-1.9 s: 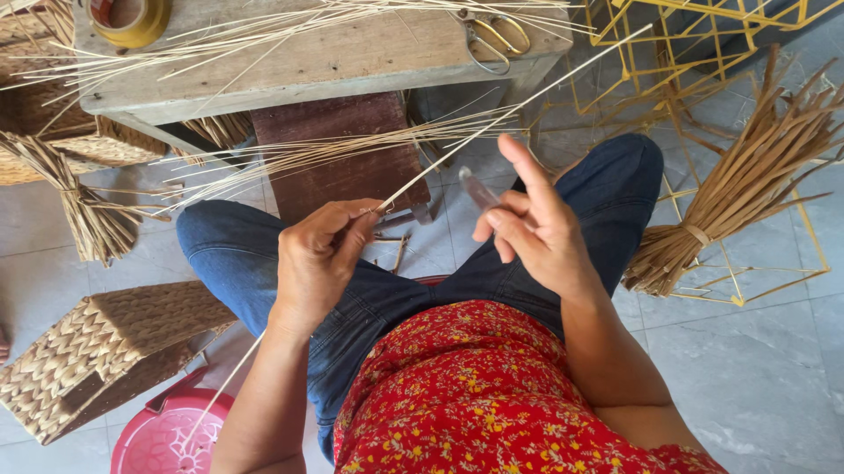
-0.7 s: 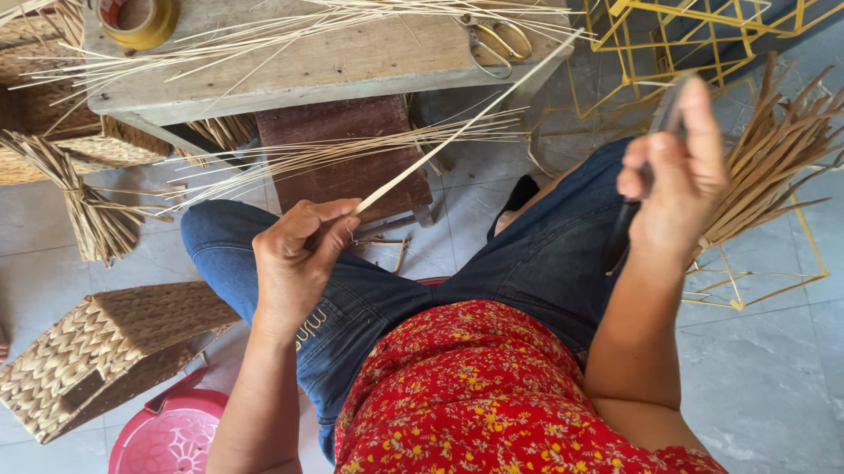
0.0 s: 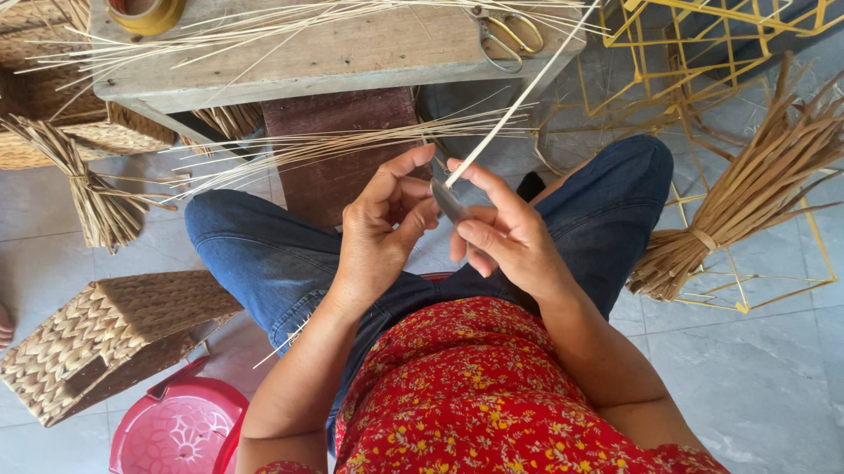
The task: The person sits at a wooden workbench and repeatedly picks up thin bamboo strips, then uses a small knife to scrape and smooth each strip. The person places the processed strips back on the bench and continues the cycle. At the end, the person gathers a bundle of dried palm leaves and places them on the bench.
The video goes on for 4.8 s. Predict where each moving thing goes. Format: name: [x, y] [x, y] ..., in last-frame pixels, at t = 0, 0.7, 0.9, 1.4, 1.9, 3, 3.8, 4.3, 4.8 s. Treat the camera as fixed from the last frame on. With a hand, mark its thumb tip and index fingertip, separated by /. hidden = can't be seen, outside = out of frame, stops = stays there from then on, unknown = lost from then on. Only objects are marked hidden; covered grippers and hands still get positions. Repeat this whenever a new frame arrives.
small knife with black handle: [475, 234] [548, 186] [638, 177] [506, 222] [663, 173] [485, 208] [485, 224] [464, 218] [489, 204]
thin bamboo strip: [448, 183] [452, 184] [441, 186] [443, 188] [427, 183] [482, 176] [475, 186] [473, 177] [477, 174]
left hand: [438, 204]/[426, 151] [432, 207]/[435, 203] [425, 204]/[427, 201] [422, 204]/[430, 187] [402, 199]/[400, 190] [424, 216]/[428, 212] [438, 213]/[446, 203] [418, 227]/[422, 218] [401, 236]/[409, 227]
right hand: [462, 223]/[454, 165] [550, 172]/[559, 135] [645, 139]/[677, 106] [492, 215]/[485, 154] [686, 134]/[718, 100] [481, 199]/[482, 169] [487, 212]/[478, 172] [459, 215]/[453, 184] [481, 203]/[474, 162]

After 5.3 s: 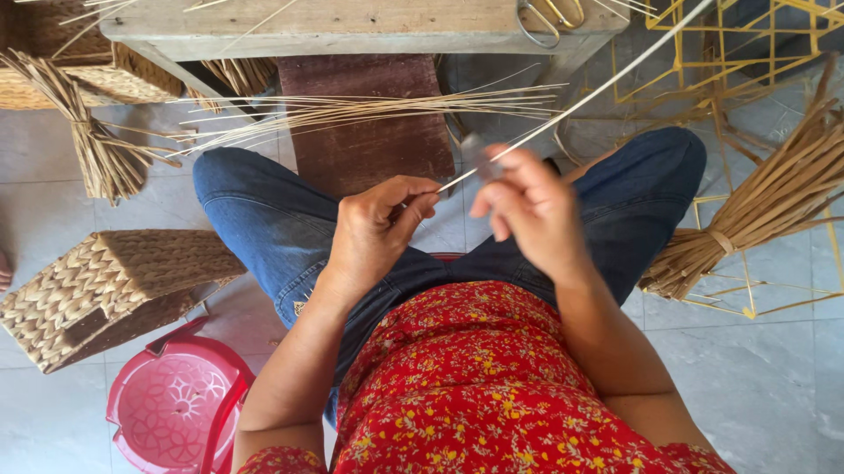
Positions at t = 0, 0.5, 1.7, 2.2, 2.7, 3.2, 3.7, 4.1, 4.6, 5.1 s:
small knife with black handle: [497, 188] [579, 160] [586, 149] [582, 161] [504, 173] [530, 174] [515, 186] [483, 186] [460, 201] [581, 166]
thin bamboo strip: [521, 141] [535, 133] [499, 137] [480, 130] [503, 128] [511, 134] [525, 122] [501, 131] [488, 129] [500, 146]
left hand: [432, 200]/[432, 188] [419, 208]/[421, 195] [393, 201]/[396, 186] [398, 205]/[401, 192] [410, 209]/[414, 198] [407, 220]/[410, 207] [431, 206]/[430, 192] [407, 222]/[420, 216] [419, 216]/[420, 197] [372, 225]/[375, 211]
right hand: [491, 188]/[485, 156] [570, 132]/[574, 94] [584, 126]/[605, 80] [584, 150]/[594, 98] [494, 170]/[487, 129] [519, 148]/[513, 129] [504, 162]/[500, 130] [474, 182]/[469, 156] [452, 195]/[445, 173] [580, 124]/[581, 103]

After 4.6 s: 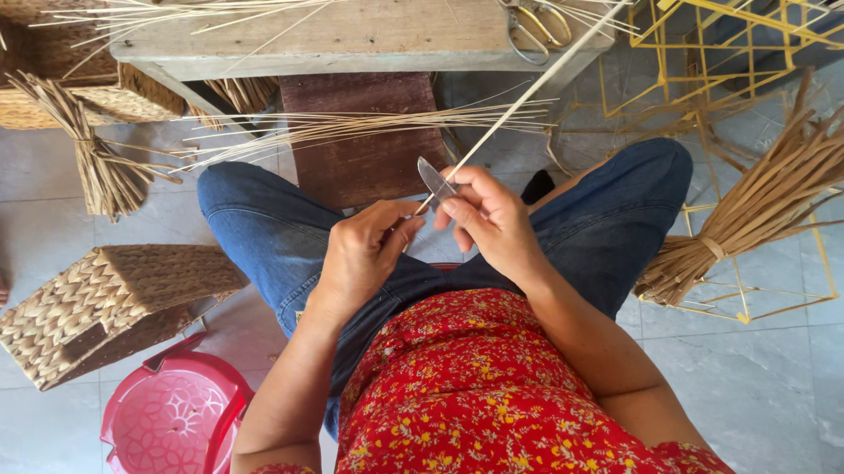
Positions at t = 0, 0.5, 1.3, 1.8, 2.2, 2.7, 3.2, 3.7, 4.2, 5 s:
small knife with black handle: [456, 211] [572, 176] [501, 220] [605, 165] [543, 190] [511, 198] [486, 217] [473, 207] [472, 207] [467, 161]
thin bamboo strip: [481, 141] [493, 157] [460, 166] [484, 162] [437, 162] [326, 75] [337, 101] hidden hidden hidden
thin bamboo strip: hidden hidden hidden hidden hidden hidden hidden hidden outside [375, 136]
left hand: [417, 225]/[417, 207] [371, 234]/[373, 221] [414, 205]/[418, 197] [402, 215]/[411, 213] [384, 201]/[392, 197] [282, 80]/[287, 74] [332, 95]/[336, 90] outside outside [326, 184]/[336, 179]
right hand: [448, 204]/[441, 184] [569, 136]/[570, 116] [492, 220]/[499, 143] [606, 140]/[624, 103] [538, 173]/[547, 128] [498, 167]/[488, 156] [464, 192]/[456, 182] [456, 185]/[446, 185] [453, 184]/[444, 183] [450, 138]/[441, 94]

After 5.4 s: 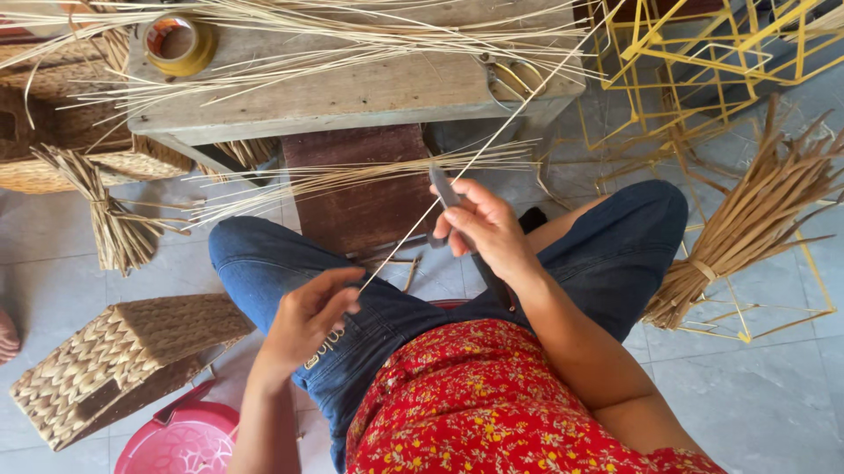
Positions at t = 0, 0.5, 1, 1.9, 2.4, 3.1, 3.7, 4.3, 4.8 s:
small knife with black handle: [467, 237] [551, 220] [641, 202] [549, 231] [666, 213] [515, 236] [611, 216] [610, 223] [578, 219]
thin bamboo strip: [448, 187] [420, 251] [389, 262] [430, 253] [405, 246] [466, 225] [399, 267] [383, 254] [385, 267]
left hand: [352, 292]/[360, 277] [393, 273]/[404, 271] [341, 292]/[356, 290] [402, 278]/[411, 273] [377, 278]/[386, 262] [395, 282]/[408, 276] [351, 293]/[366, 289] [336, 287]/[349, 284] [338, 297]/[352, 291]
right hand: [449, 213]/[436, 192] [541, 187]/[533, 167] [654, 162]/[658, 137] [538, 203]/[531, 180] [679, 177]/[692, 144] [502, 222]/[494, 195] [608, 181]/[607, 160] [609, 194]/[634, 143] [575, 184]/[611, 128]

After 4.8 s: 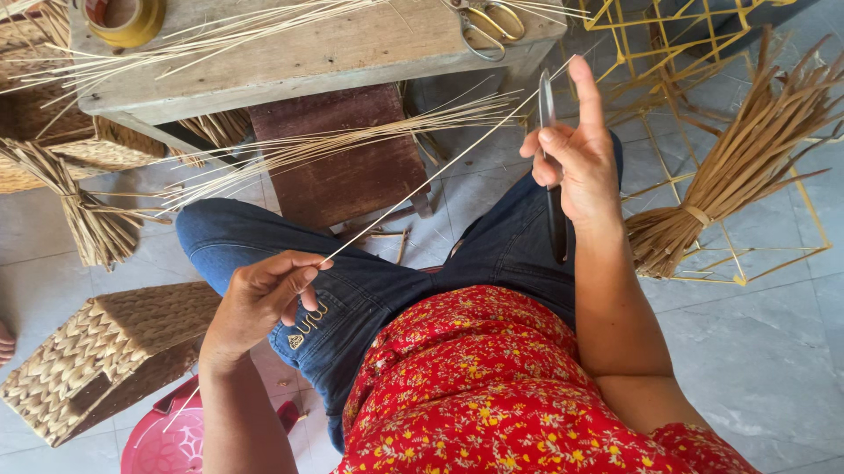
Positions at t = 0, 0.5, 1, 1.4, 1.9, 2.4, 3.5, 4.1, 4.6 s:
small knife with black handle: [551, 165] [565, 157] [629, 145] [585, 153] [641, 140] [587, 151] [619, 130] [500, 185] [617, 153]
thin bamboo strip: [359, 236] [358, 243] [359, 236] [359, 241] [358, 237] [356, 241] [360, 226] [423, 190] [344, 217]
left hand: [311, 270]/[327, 264] [314, 274]/[328, 267] [308, 272]/[323, 265] [312, 273]/[327, 266] [306, 270]/[322, 265] [311, 271]/[327, 263] [306, 264]/[320, 259] [361, 240]/[374, 238] [296, 255]/[309, 252]
right hand: [545, 127]/[578, 62] [556, 117]/[585, 58] [637, 100]/[674, 54] [576, 124]/[606, 51] [648, 95]/[689, 45] [573, 126]/[583, 65] [623, 91]/[654, 36] [484, 163]/[478, 136] [623, 101]/[627, 76]

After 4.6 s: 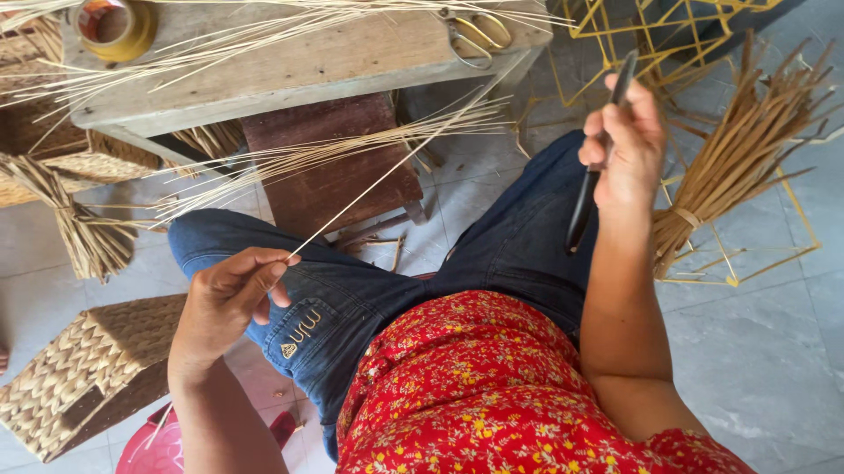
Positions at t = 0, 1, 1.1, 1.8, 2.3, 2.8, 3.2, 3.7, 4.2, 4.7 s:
small knife with black handle: [600, 151] [440, 206] [436, 211] [462, 202] [441, 221] [544, 161] [516, 177] [476, 186] [443, 214] [519, 176]
thin bamboo strip: [330, 222] [443, 164] [441, 165] [472, 147] [486, 133] [498, 136] [500, 131] [481, 131] [494, 120] [498, 131]
left hand: [282, 263]/[295, 259] [367, 220]/[376, 218] [383, 218]/[392, 215] [400, 208]/[411, 200] [400, 209]/[404, 205] [394, 214]/[399, 212] [397, 211]/[403, 205] [396, 209]/[401, 205] [403, 211]/[410, 213] [373, 234]/[385, 238]
right hand: [604, 100]/[607, 75] [433, 202]/[423, 174] [428, 207]/[416, 180] [455, 195]/[441, 160] [430, 211]/[418, 184] [532, 133]/[527, 99] [498, 155]/[491, 128] [468, 168]/[459, 149] [435, 207]/[421, 181] [505, 141]/[493, 124]

